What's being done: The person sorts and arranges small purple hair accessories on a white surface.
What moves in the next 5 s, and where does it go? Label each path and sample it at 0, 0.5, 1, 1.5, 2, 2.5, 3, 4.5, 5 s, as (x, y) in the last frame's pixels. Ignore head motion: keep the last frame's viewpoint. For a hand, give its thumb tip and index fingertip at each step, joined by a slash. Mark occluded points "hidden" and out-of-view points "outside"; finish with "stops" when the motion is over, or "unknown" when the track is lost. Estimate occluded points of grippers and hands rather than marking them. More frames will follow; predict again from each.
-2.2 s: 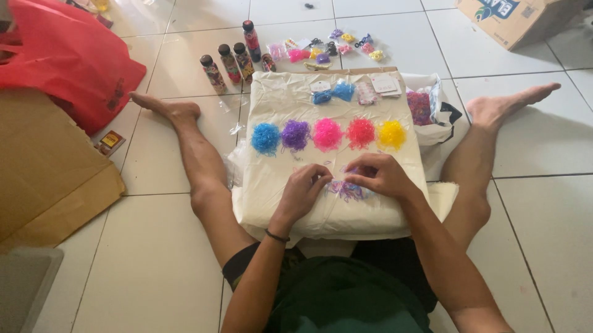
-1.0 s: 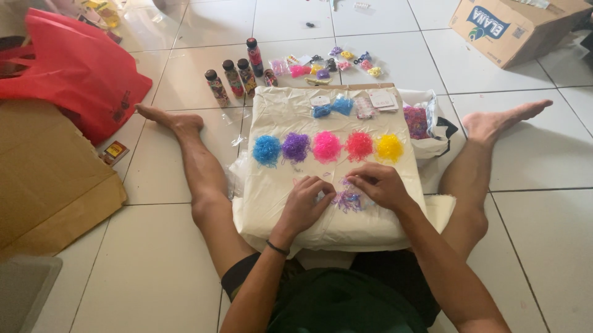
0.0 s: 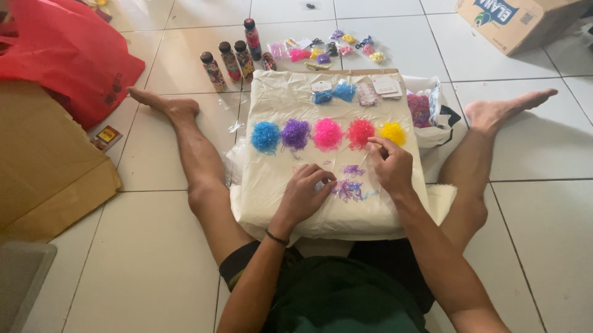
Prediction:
left hand: (335, 182)/(334, 180) (332, 184)/(334, 179) (336, 185)/(336, 180) (349, 175)/(347, 173) (336, 177)/(336, 175) (333, 185)/(333, 181) (339, 182)/(337, 180) (335, 176)/(333, 173) (325, 168)/(325, 167)
right hand: (369, 145)/(369, 139) (344, 179)/(342, 169) (347, 179)/(345, 175) (350, 172)/(348, 167) (371, 145)/(372, 137) (364, 151)/(361, 145) (343, 185)/(341, 176) (340, 177)/(338, 175) (367, 137)/(366, 132)

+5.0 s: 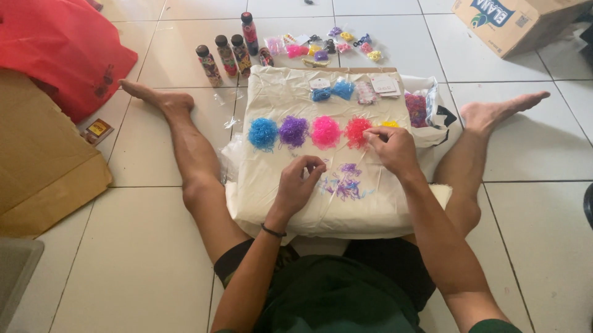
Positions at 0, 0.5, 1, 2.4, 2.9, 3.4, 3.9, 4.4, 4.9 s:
left hand: (323, 165)/(323, 165) (325, 166)/(323, 165) (326, 169)/(325, 168) (327, 171)/(325, 170) (328, 171)/(327, 171) (327, 170)/(325, 169) (336, 180)/(334, 176) (330, 183)/(333, 177) (337, 190)/(337, 183)
right hand: (365, 135)/(364, 131) (330, 172)/(328, 166) (330, 166)/(329, 164) (353, 135)/(352, 133) (341, 131)/(338, 129) (350, 145)/(349, 141) (359, 168)/(359, 161) (351, 179)/(348, 173) (346, 188)/(347, 183)

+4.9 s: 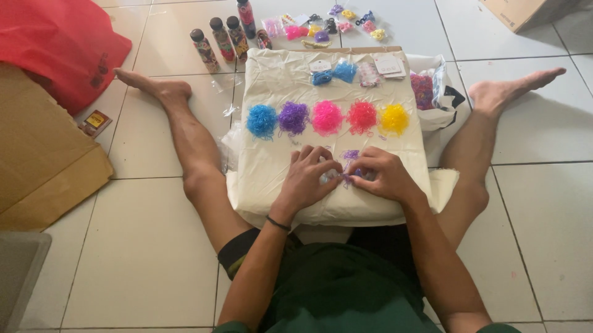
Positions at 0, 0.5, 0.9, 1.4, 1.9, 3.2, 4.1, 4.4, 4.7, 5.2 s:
loose bunch of purple and blue hair elastics: (348, 177) (348, 177) (348, 176) (348, 178) (348, 177) (364, 183) stops
left hand: (339, 179)/(339, 172) (341, 179)/(342, 172) (341, 180)/(340, 176) (346, 179)/(342, 171) (340, 172)/(335, 171) (357, 168)/(351, 166) (361, 156)/(360, 148) (363, 158)/(360, 155) (347, 160)/(346, 157) (345, 176)/(347, 173)
right hand: (348, 177)/(349, 171) (351, 180)/(349, 172) (348, 180)/(350, 174) (351, 174)/(351, 171) (349, 177)/(349, 172) (357, 166)/(355, 167) (370, 152)/(365, 155) (369, 153)/(365, 153) (366, 155)/(365, 154) (365, 157)/(362, 154)

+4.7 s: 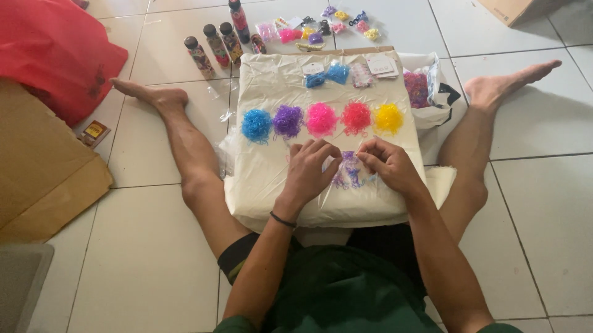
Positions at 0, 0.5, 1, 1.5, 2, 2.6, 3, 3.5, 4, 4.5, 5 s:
left hand: (340, 161)/(339, 158) (340, 177)/(341, 174) (341, 167)/(341, 164) (352, 163)/(349, 155) (357, 165)/(358, 160) (353, 163)/(356, 166) (355, 166)/(360, 161) (357, 161)/(353, 159) (324, 121)/(328, 123) (329, 122)/(330, 122) (332, 119)/(334, 120)
right hand: (360, 156)/(358, 155) (358, 158)/(356, 155) (356, 161)/(355, 157) (353, 164)/(352, 157) (359, 165)/(356, 161) (358, 168)/(357, 164) (357, 166)/(356, 163) (359, 162)/(358, 161) (365, 152)/(360, 158) stops

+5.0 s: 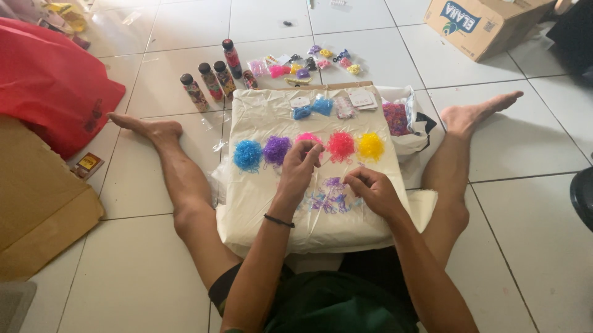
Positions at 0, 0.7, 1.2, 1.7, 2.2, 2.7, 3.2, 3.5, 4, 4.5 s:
left hand: (319, 147)/(320, 147) (327, 141)/(327, 141) (339, 136)/(339, 134) (337, 139)/(341, 138) (326, 174)/(328, 169) (330, 203)/(329, 202) (329, 205)/(324, 203) (330, 203)/(328, 201) (333, 178)/(331, 171) (340, 141)/(339, 140)

